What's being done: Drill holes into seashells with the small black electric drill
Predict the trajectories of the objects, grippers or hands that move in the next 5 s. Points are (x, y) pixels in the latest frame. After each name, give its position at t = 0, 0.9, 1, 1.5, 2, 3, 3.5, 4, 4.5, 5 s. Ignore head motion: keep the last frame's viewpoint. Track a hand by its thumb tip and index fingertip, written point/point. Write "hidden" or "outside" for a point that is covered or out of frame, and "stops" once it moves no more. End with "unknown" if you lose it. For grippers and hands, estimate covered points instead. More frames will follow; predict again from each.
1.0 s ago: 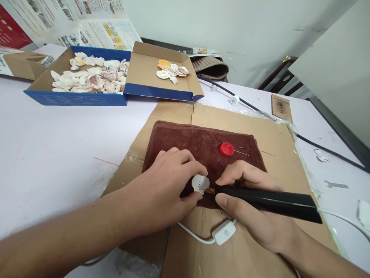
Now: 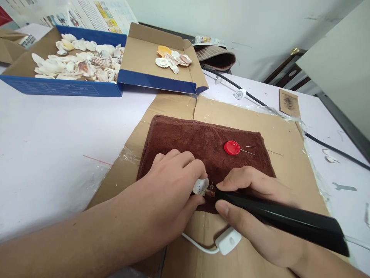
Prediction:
small black electric drill: (277, 215) (275, 215) (275, 215) (275, 215) (275, 215) (272, 215) (273, 215) (304, 213) (273, 213) (271, 213)
right hand: (221, 193)/(230, 204) (220, 194)/(227, 204) (220, 194)/(227, 204) (219, 193)/(226, 203) (219, 194)/(226, 204) (220, 191)/(230, 207) (218, 192)/(223, 204) (243, 185)/(252, 179) (218, 194)/(222, 202) (218, 193)/(223, 202)

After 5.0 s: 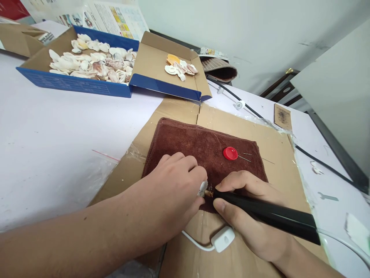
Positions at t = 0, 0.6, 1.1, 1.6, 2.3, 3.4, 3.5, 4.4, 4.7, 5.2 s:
small black electric drill: (264, 212) (263, 212) (263, 213) (262, 213) (261, 215) (261, 214) (261, 214) (314, 202) (299, 197) (292, 200)
left hand: (197, 190)/(196, 194) (197, 189)/(198, 194) (198, 190)/(197, 196) (200, 190)/(197, 195) (198, 192)/(194, 198) (197, 191)/(194, 196) (197, 191)/(194, 196) (202, 193)/(202, 187) (224, 254)/(212, 254) (223, 267)/(207, 263)
right hand: (217, 194)/(221, 201) (217, 192)/(222, 201) (220, 192)/(224, 203) (221, 192)/(226, 203) (219, 192)/(224, 204) (217, 192)/(222, 202) (218, 193)/(224, 204) (253, 171)/(265, 171) (248, 169)/(257, 168) (243, 174)/(253, 173)

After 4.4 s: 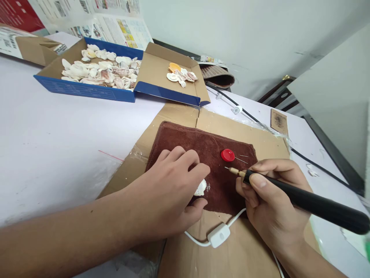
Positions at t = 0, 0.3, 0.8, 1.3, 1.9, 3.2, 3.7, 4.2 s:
small black electric drill: (299, 198) (287, 193) (281, 197) (262, 203) (259, 201) (258, 214) (257, 211) hidden
left hand: (200, 191)/(200, 186) (220, 248)/(210, 250) (219, 260)/(204, 258) (219, 257)/(208, 258) (211, 255)/(217, 244) (218, 261)/(218, 243) (213, 263)/(221, 243) (212, 262)/(218, 240)
right hand: (247, 171)/(257, 171) (242, 169)/(251, 168) (237, 174)/(246, 172) (219, 188)/(227, 181) (218, 189)/(224, 193) (213, 199)/(221, 197) (215, 194)/(220, 194) unknown

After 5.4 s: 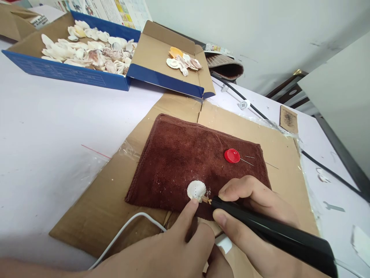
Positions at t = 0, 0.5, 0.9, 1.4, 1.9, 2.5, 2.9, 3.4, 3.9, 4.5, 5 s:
left hand: outside/(212, 256) outside/(206, 256) outside/(210, 256) outside/(209, 257) outside/(205, 258) outside/(211, 255) outside/(215, 255) outside/(215, 252) (203, 274)/(214, 251) (203, 276)/(214, 252) outside/(212, 254)

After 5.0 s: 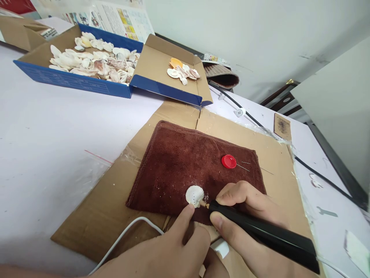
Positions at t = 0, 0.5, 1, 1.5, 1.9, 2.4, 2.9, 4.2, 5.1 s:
small black electric drill: (260, 229) (259, 228) (260, 234) (259, 236) (257, 232) (256, 226) (255, 229) (273, 214) (258, 214)
left hand: outside/(209, 259) outside/(206, 258) outside/(209, 259) outside/(212, 257) outside/(210, 257) outside/(211, 255) (201, 277)/(212, 256) (197, 254)/(212, 253) (204, 263)/(210, 249)
right hand: (213, 208)/(223, 218) (210, 206)/(229, 221) (212, 209)/(228, 221) (212, 209)/(229, 221) (211, 212)/(224, 219) (207, 213)/(220, 218) (209, 212)/(211, 216) (224, 206)/(223, 202) (216, 205)/(215, 200)

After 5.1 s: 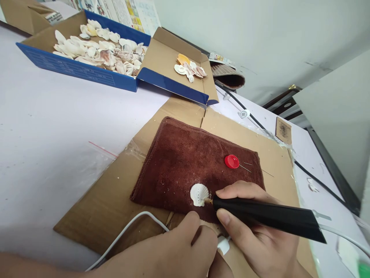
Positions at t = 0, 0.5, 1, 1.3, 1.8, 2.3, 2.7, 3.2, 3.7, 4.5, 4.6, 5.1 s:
small black electric drill: (264, 214) (261, 214) (260, 213) (258, 210) (250, 193) (245, 186) (246, 186) (247, 188) (247, 188) (271, 202) (272, 207) (263, 208)
left hand: (204, 259)/(211, 246) (198, 249)/(214, 249) (200, 256)/(213, 249) (205, 273)/(211, 259) (197, 248)/(212, 252) (199, 248)/(211, 257) (199, 249)/(209, 255) (198, 248)/(210, 256) (197, 249)/(207, 258) (198, 250)/(203, 260) (198, 249)/(201, 258) (201, 253)/(208, 256)
right hand: (220, 203)/(221, 198) (219, 204)/(217, 202) (219, 206)/(218, 202) (215, 202)/(213, 199) (214, 193)/(212, 193) (217, 190)/(214, 189) (218, 190)/(215, 188) (217, 191)/(214, 189) (217, 191)/(216, 189) (231, 190)/(229, 187) (228, 195)/(229, 192) (221, 200)/(223, 199)

